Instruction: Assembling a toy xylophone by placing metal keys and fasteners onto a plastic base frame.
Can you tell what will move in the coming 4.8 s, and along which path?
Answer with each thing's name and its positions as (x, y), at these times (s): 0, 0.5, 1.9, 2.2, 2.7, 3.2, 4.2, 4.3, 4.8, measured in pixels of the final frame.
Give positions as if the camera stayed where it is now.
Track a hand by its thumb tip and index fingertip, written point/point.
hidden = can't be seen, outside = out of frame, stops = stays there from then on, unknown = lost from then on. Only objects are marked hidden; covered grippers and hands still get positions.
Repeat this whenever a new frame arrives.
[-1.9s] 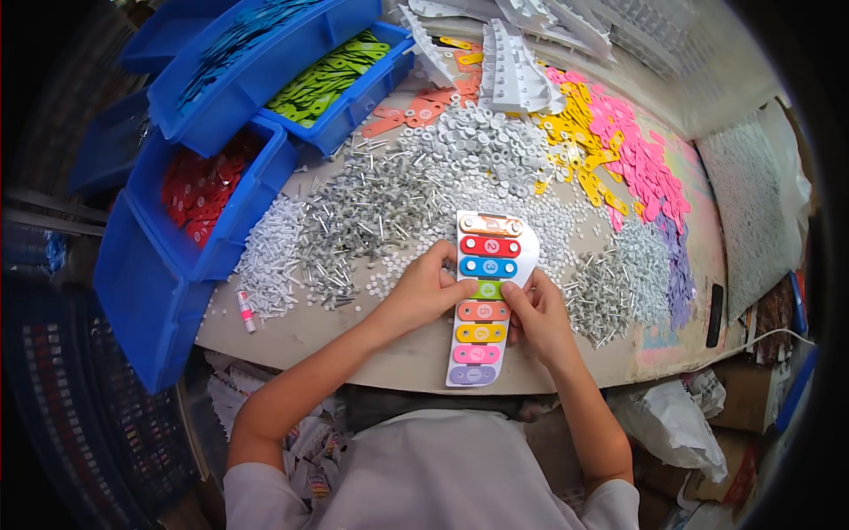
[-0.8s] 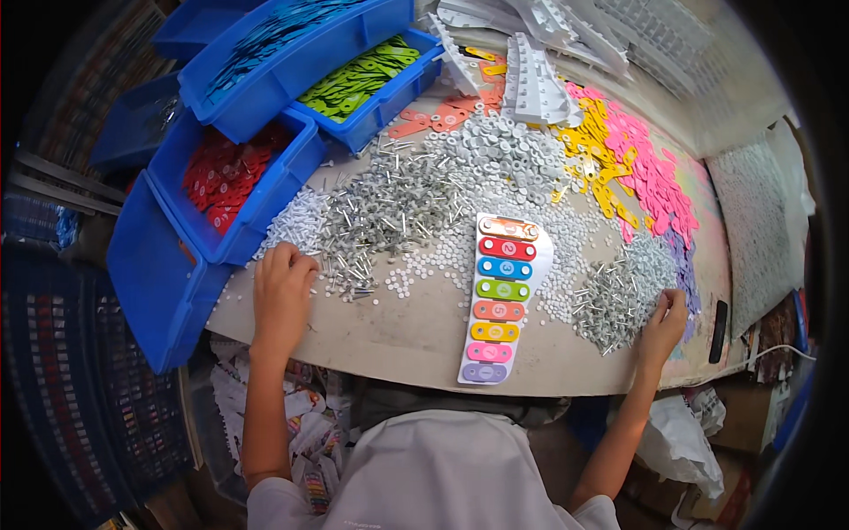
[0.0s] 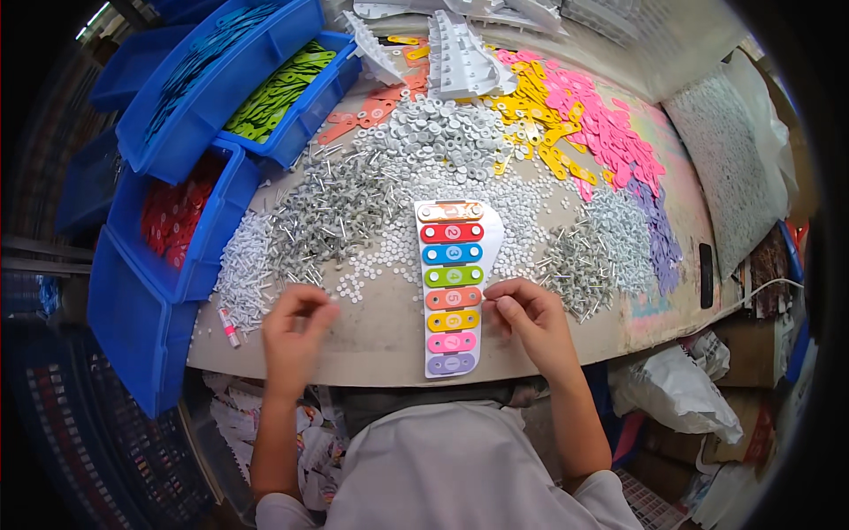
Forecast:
left hand: (325, 302)/(321, 300) (426, 301)/(431, 297) (274, 290)/(268, 284) (274, 302)/(270, 296) (416, 337)/(423, 325) (439, 321)/(444, 317) (440, 324)/(419, 301) (440, 326)/(421, 305) (437, 319)/(421, 308)
right hand: (498, 298)/(491, 298) (479, 294)/(482, 297) (641, 248)/(643, 242) (629, 248)/(631, 248) (630, 241)/(634, 239) (634, 242)/(638, 243) (478, 315)/(487, 320) (476, 316)/(486, 320) (462, 315)/(474, 313)

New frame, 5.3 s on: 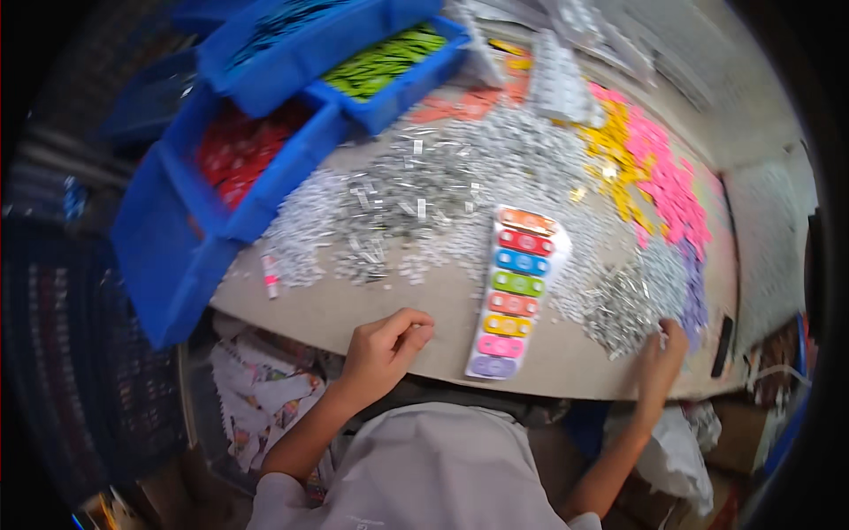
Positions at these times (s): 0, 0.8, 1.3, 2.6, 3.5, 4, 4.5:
left hand: (420, 327)/(422, 320) (311, 276)/(311, 270) (334, 294)/(330, 290) (480, 344)/(479, 310) (307, 279)/(304, 276) (391, 334)/(395, 324) (466, 377)/(471, 369)
right hand: (657, 334)/(663, 322) (634, 331)/(639, 328) (512, 352)/(519, 349) (496, 344)/(494, 350) (664, 345)/(663, 348) (511, 379)/(517, 382) (502, 376)/(508, 379)

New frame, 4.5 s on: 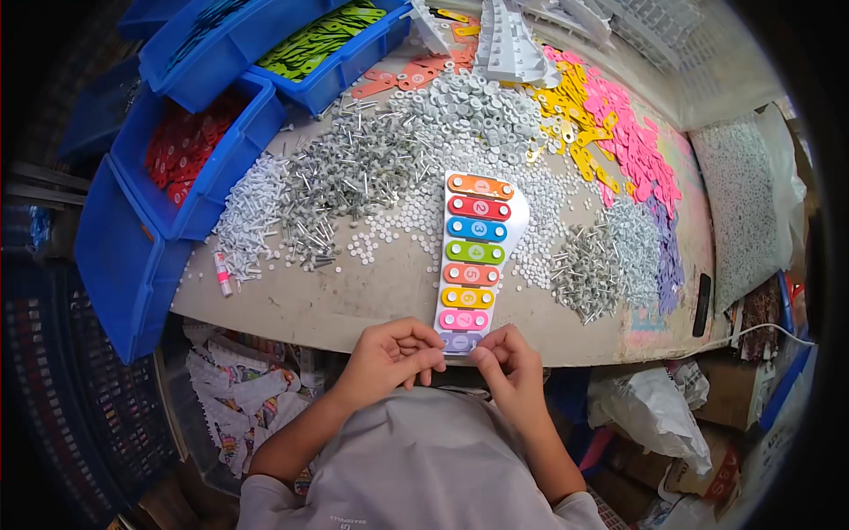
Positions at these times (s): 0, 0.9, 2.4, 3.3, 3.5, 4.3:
toy xylophone with rainbow keys: (472, 264) (477, 261) (179, 345) hidden hidden hidden
white plastic xylophone base frame: (517, 49) (517, 49) (517, 49) (517, 49) (517, 49) (565, 6)
left hand: (435, 355)/(440, 346) (463, 337)/(445, 285) (209, 331)/(203, 340) (266, 347)/(272, 343) (320, 391)/(328, 397) (393, 305)/(396, 309)
right hand: (473, 352)/(480, 354) (481, 333)/(484, 327) (437, 287)/(438, 287) (415, 305)/(420, 301) (456, 260)/(462, 248) (574, 47)/(583, 53)

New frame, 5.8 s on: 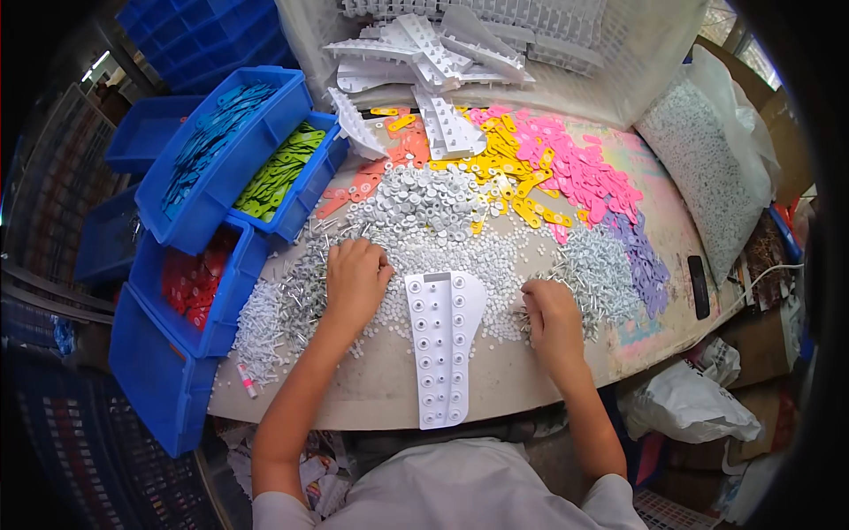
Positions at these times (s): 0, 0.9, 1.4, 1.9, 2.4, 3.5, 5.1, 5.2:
left hand: (388, 267)/(382, 265) (419, 278)/(416, 266) (429, 282)/(425, 275) (399, 277)/(392, 272) (394, 269)/(390, 266) (399, 273)/(394, 270) (387, 287)/(386, 280) (387, 287)/(386, 280)
right hand: (525, 302)/(525, 296) (450, 305)/(443, 281) (532, 293)/(536, 279) (548, 283)/(547, 275) (475, 315)/(468, 307) (446, 331)/(415, 296) (525, 291)/(525, 280) (518, 298)/(517, 286)

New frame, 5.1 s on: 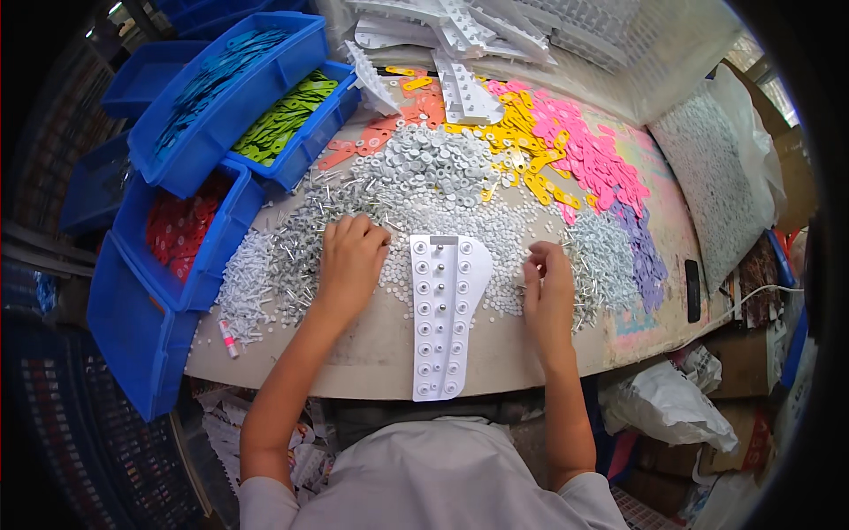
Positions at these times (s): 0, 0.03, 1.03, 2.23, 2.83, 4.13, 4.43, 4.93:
left hand: (387, 246)/(387, 239) (387, 247)/(387, 240) (411, 304)/(409, 293) (328, 276)/(325, 266) (374, 341)/(378, 328) (417, 289)/(415, 270) (441, 205)/(442, 200) (455, 209)/(456, 207)
right hand: (531, 266)/(531, 255) (523, 272)/(523, 259) (519, 291)/(525, 270) (551, 297)/(551, 290) (450, 372)/(442, 354) (462, 260)/(464, 229) (484, 205)/(485, 197) (481, 200)/(479, 195)

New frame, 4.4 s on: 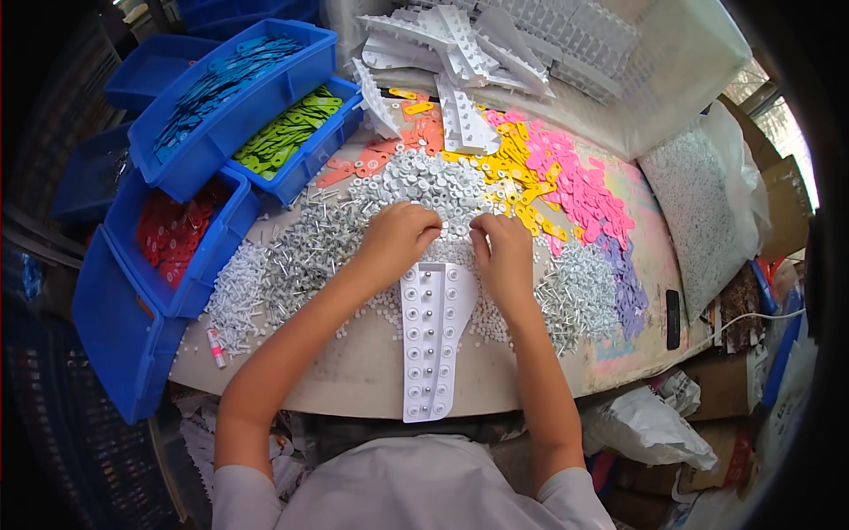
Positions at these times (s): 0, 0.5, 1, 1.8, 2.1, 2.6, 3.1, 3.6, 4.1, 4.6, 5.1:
left hand: (433, 232)/(434, 227) (445, 236)/(446, 234) (419, 235)/(420, 225) (405, 274)/(401, 270) (380, 221)/(377, 216) (355, 188)/(351, 184) (404, 276)/(405, 267) (409, 294)/(407, 290) (388, 240)/(389, 231) (359, 168)/(358, 160) (410, 269)/(406, 266)
right hand: (474, 234)/(476, 227) (470, 229)/(469, 224) (463, 262)/(461, 256) (452, 276)/(454, 270) (454, 279)/(456, 274) (466, 246)/(470, 242) (460, 250)/(465, 244) (458, 293)/(463, 288) (455, 299)/(453, 291) (472, 265)/(474, 257) (467, 248)/(469, 242)

